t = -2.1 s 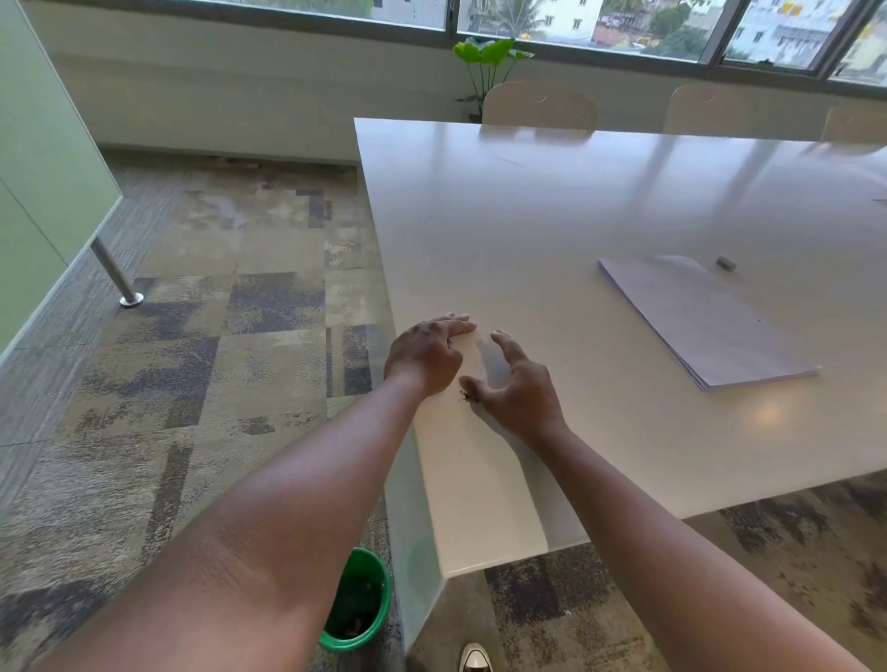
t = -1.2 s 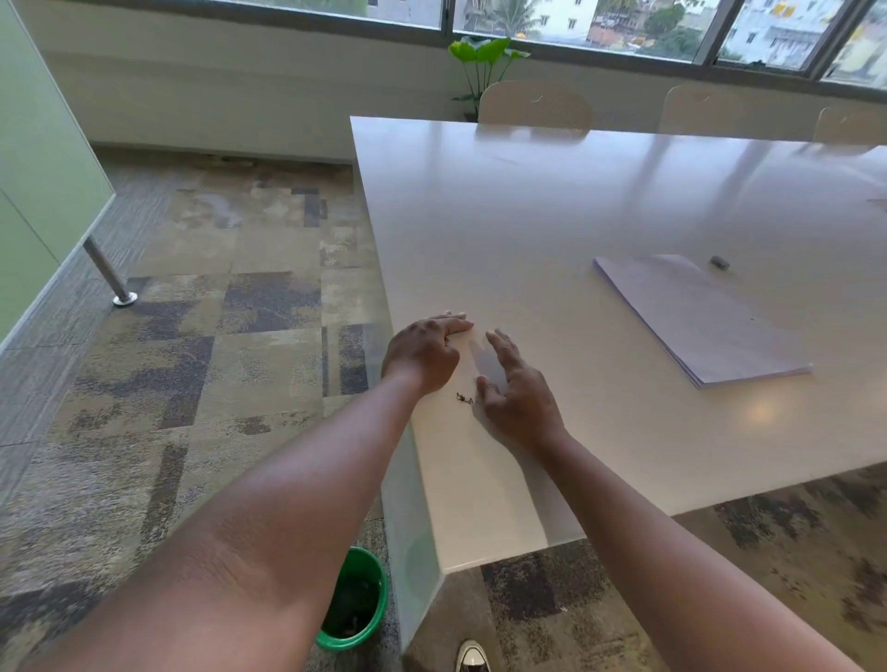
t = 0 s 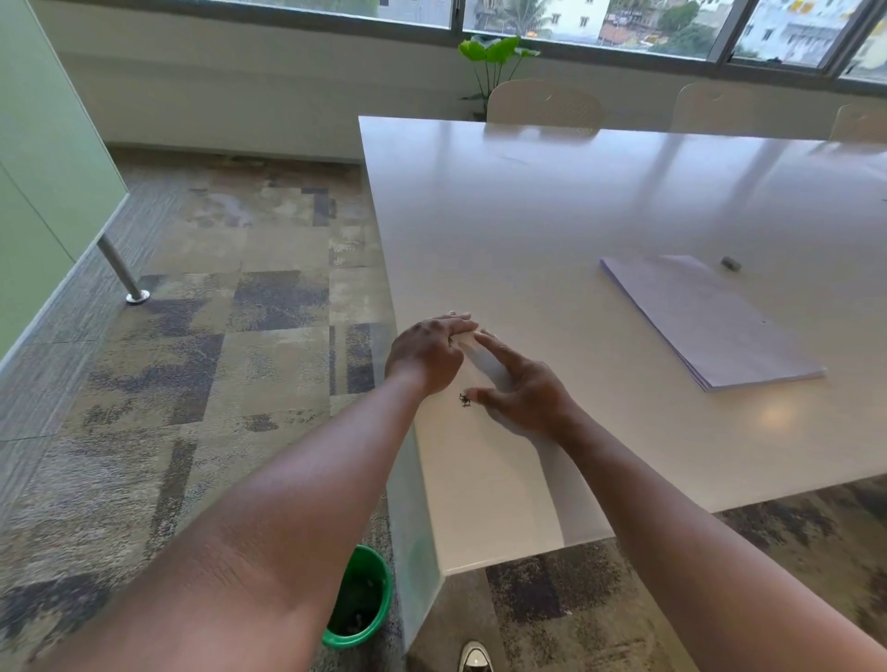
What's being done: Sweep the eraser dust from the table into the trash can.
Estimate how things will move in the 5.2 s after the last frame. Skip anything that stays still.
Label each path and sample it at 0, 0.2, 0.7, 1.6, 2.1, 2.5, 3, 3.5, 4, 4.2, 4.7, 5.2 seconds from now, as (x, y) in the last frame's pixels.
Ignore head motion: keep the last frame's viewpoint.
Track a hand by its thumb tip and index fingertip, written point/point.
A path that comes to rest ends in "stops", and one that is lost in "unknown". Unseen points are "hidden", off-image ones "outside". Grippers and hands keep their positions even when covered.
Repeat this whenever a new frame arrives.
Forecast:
left hand: (446, 342)/(475, 321) (448, 341)/(476, 321) (448, 343)/(475, 320) (446, 343)/(472, 319) (445, 346)/(471, 322) (436, 358)/(461, 323) (347, 369)/(361, 337) (264, 469)/(275, 442) (281, 543)/(286, 521) (281, 557)/(282, 539) (306, 593)/(302, 578) (310, 604)/(312, 589)
right hand: (468, 393)/(475, 333) (464, 389)/(474, 332) (462, 392)/(479, 335) (471, 375)/(479, 337) (464, 382)/(479, 335) (478, 372)/(478, 339) (372, 358)/(380, 330) (333, 472)/(329, 473) (358, 547)/(362, 543) (359, 562)/(369, 555) (370, 571)/(383, 570) (376, 574)/(386, 573)

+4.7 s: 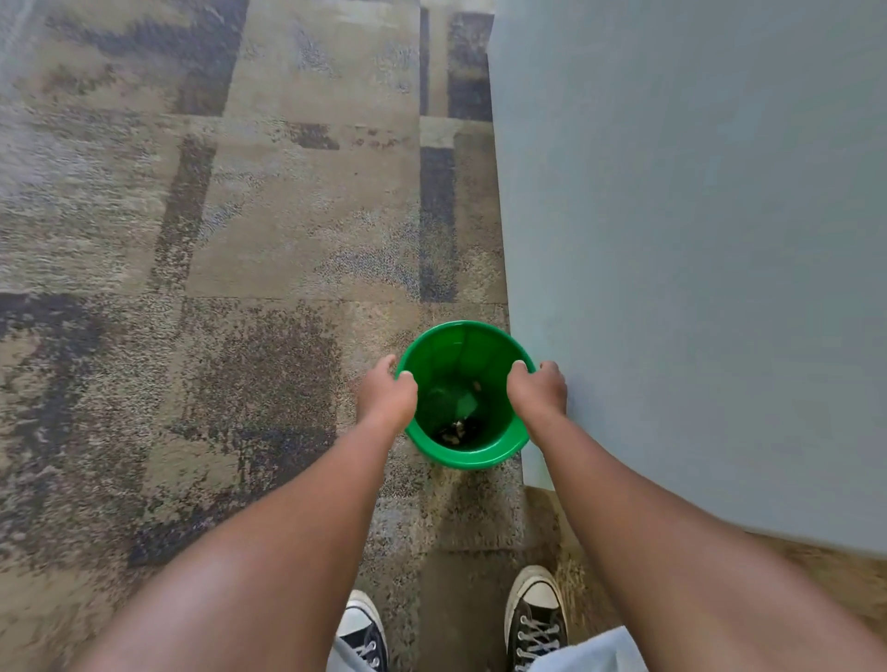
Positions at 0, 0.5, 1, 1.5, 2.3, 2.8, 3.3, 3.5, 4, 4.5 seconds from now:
green plastic trash can: (463, 395) (466, 396) (441, 354) (478, 47) hidden hidden hidden hidden hidden hidden
left hand: (404, 375)/(393, 352) (408, 393)/(409, 373) (338, 346)/(331, 312) unknown
right hand: (522, 363)/(538, 368) (526, 372)/(537, 374) (554, 313)/(564, 305) unknown

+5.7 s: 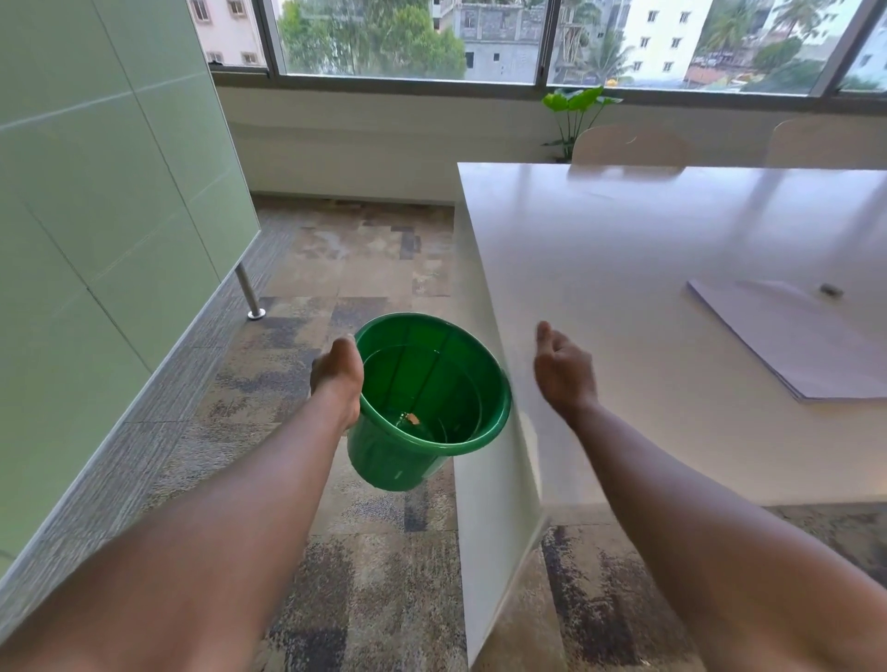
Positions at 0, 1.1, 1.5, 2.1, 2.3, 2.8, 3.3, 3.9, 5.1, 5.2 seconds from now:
green plastic trash can: (423, 398) (425, 394) (424, 394) (423, 395) (425, 395) (424, 396) (422, 395) (421, 396) (374, 455) (374, 461)
left hand: (350, 347)/(371, 354) (351, 341)/(373, 349) (352, 338)/(375, 350) (348, 340)/(373, 352) (349, 342)/(372, 353) (348, 344)/(369, 353) (348, 344)/(370, 355) (350, 346)/(372, 355) (297, 419)/(320, 437) (298, 428)/(317, 444)
right hand: (546, 326)/(535, 343) (507, 346)/(519, 360) (498, 323)/(487, 333) (467, 319)/(464, 317) (515, 343)/(533, 341) (506, 327)/(515, 325) (469, 314)/(469, 311) (463, 327)/(466, 331) (435, 423)/(430, 420) (434, 431)/(430, 426)

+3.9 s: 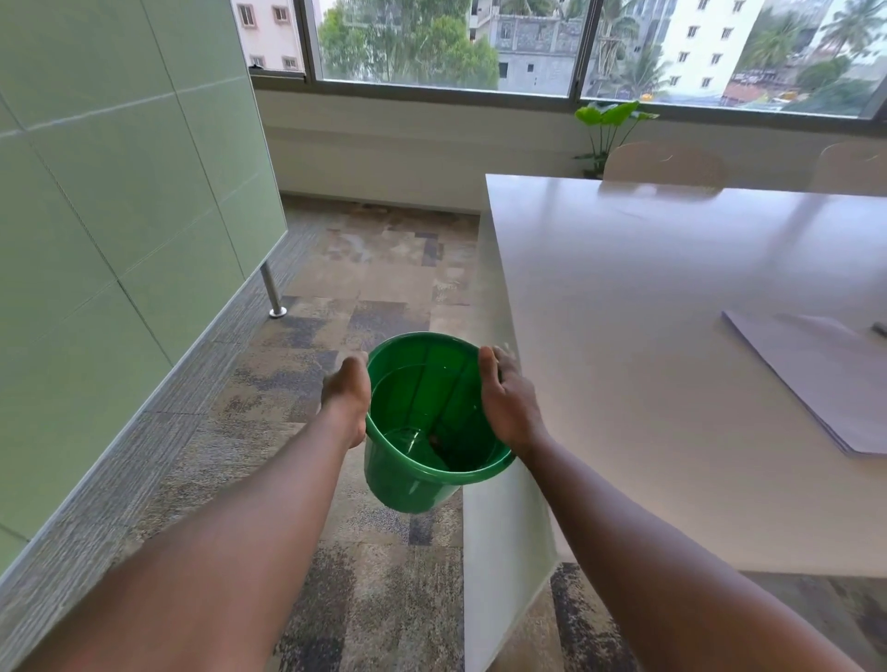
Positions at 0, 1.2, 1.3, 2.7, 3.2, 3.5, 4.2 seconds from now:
green plastic trash can: (434, 418) (381, 474) (381, 480) (406, 580) (415, 605) (420, 610) (421, 619)
left hand: (364, 362)/(386, 373) (306, 431)/(328, 450) (306, 440)/(325, 456) (361, 563)/(365, 572) (374, 596)/(376, 601) (380, 605)/(382, 609) (381, 620)/(384, 619)
right hand: (482, 350)/(484, 353) (447, 445)/(441, 441) (445, 453)/(441, 447) (450, 564)/(447, 552) (454, 588)/(453, 577) (459, 592)/(457, 585) (459, 596)/(457, 592)

